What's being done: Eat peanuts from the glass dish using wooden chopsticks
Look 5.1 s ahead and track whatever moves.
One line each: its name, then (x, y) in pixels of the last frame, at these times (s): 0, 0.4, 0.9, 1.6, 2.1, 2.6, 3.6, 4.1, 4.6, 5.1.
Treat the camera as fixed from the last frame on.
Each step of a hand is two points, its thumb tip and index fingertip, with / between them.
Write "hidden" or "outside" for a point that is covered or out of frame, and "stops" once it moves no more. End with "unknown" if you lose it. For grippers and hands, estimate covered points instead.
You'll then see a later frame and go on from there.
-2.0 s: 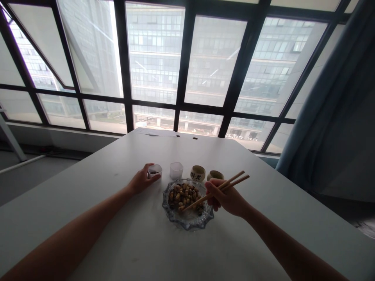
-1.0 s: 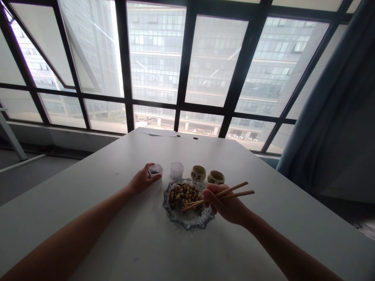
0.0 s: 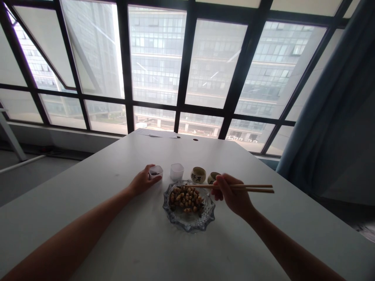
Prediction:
pair of wooden chopsticks: (226, 187) (231, 177) (230, 196) (236, 184) (217, 182) (212, 175) (224, 182) (228, 180) (230, 174) (229, 175)
left hand: (161, 177)/(155, 167) (160, 177)/(155, 166) (161, 177)/(155, 167) (161, 180)/(157, 166) stops
right hand: (216, 178)/(217, 190) (228, 164)/(224, 175) (215, 186)/(220, 196) (224, 174)/(223, 184) (206, 169)/(203, 179) (199, 166)/(199, 179) (210, 174)/(211, 187) (217, 170)/(216, 182) (228, 160)/(224, 173) (225, 162)/(222, 175)

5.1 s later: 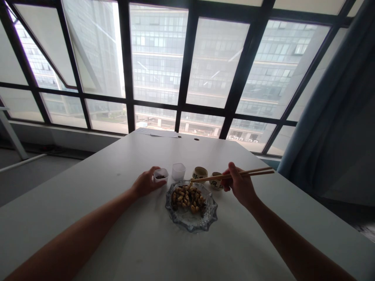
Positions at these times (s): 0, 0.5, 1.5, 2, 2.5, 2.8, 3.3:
pair of wooden chopsticks: (233, 176) (252, 167) (266, 166) (271, 168) (267, 167) (241, 181) (232, 179)
single pale peanut: (191, 183) (208, 162) (220, 161) (229, 170) hidden hidden hidden
left hand: (164, 181)/(161, 170) (191, 174)/(188, 161) (208, 186)/(205, 170) (221, 194)/(219, 175) (222, 192)/(217, 175) (202, 171)/(198, 163) (161, 166)/(160, 165)
right hand: (229, 162)/(225, 175) (255, 152)/(245, 164) (268, 152)/(255, 164) (265, 155)/(256, 168) (259, 156)/(252, 169) (232, 170)/(232, 185) (221, 169)/(223, 183)

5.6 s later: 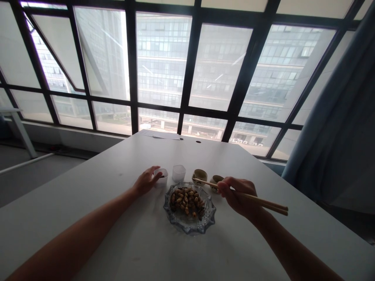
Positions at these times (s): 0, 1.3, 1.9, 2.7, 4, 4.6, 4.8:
pair of wooden chopsticks: hidden (234, 178) (213, 175) (222, 193) (227, 196) (227, 204) (227, 204)
left hand: (162, 173)/(160, 168) (166, 181)/(162, 168) (166, 183)/(163, 168) (165, 179)/(162, 169) stops

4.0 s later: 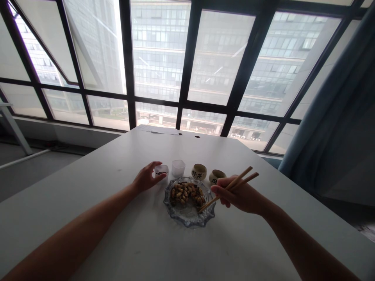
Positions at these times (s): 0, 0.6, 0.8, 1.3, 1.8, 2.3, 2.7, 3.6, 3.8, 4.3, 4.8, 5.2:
pair of wooden chopsticks: (227, 190) (228, 198) (228, 197) (239, 169) (239, 170) (241, 171) (242, 170) (250, 169) (234, 171) (223, 170) (217, 186) (230, 185)
left hand: (165, 175)/(161, 165) (165, 174)/(162, 164) (165, 174)/(162, 165) (164, 174)/(162, 165) (165, 175)/(161, 165) (165, 176)/(162, 163) (164, 173)/(159, 161) (182, 171)/(190, 154) (183, 172)/(190, 154) (185, 171)/(187, 154) (178, 166)/(174, 158) (163, 173)/(159, 163)
right hand: (211, 189)/(219, 200) (207, 197)/(220, 211) (208, 195)/(221, 210) (237, 156)/(233, 169) (236, 157)/(230, 170) (239, 157)/(232, 170) (242, 156)/(234, 168) (242, 157)/(234, 168) (225, 160)/(220, 170) (212, 161)/(210, 174) (205, 182)/(209, 194) (216, 179)/(221, 191)

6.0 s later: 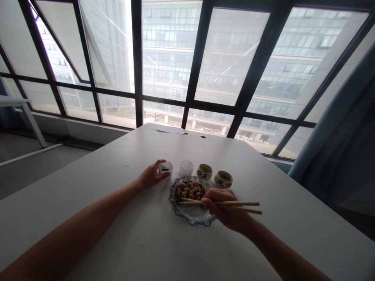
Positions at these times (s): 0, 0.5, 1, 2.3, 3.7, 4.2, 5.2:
pair of wooden chopsticks: (219, 205) (220, 203) (229, 181) (239, 191) (234, 203) (236, 215) (222, 223)
right hand: (203, 201)/(209, 212) (204, 196)/(209, 210) (230, 170)/(226, 180) (227, 177)/(224, 186) (225, 193)/(222, 203) (229, 200)/(224, 216) (211, 210)/(209, 223)

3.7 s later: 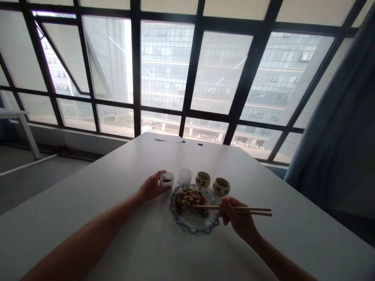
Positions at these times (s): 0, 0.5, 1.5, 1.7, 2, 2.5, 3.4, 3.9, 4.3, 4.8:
pair of wooden chopsticks: (231, 209) (234, 221) (221, 229) (221, 227) (220, 227) (220, 227) (235, 203) (232, 224) (237, 207) (240, 212)
left hand: (168, 186)/(166, 173) (169, 186)/(168, 173) (169, 187)/(167, 173) (169, 187)/(167, 172) (170, 187)/(167, 173) (170, 187)/(167, 173) (170, 186)/(167, 172) (169, 186)/(167, 172) (168, 187)/(168, 173) (171, 177)/(165, 161)
right hand: (222, 200)/(220, 210) (227, 206)/(223, 222) (210, 216)/(208, 230) (210, 214)/(209, 229) (209, 215)/(209, 229) (208, 217)/(209, 229) (233, 191)/(226, 199) (220, 219)/(219, 221) (233, 194)/(226, 203) (231, 199)/(225, 208)

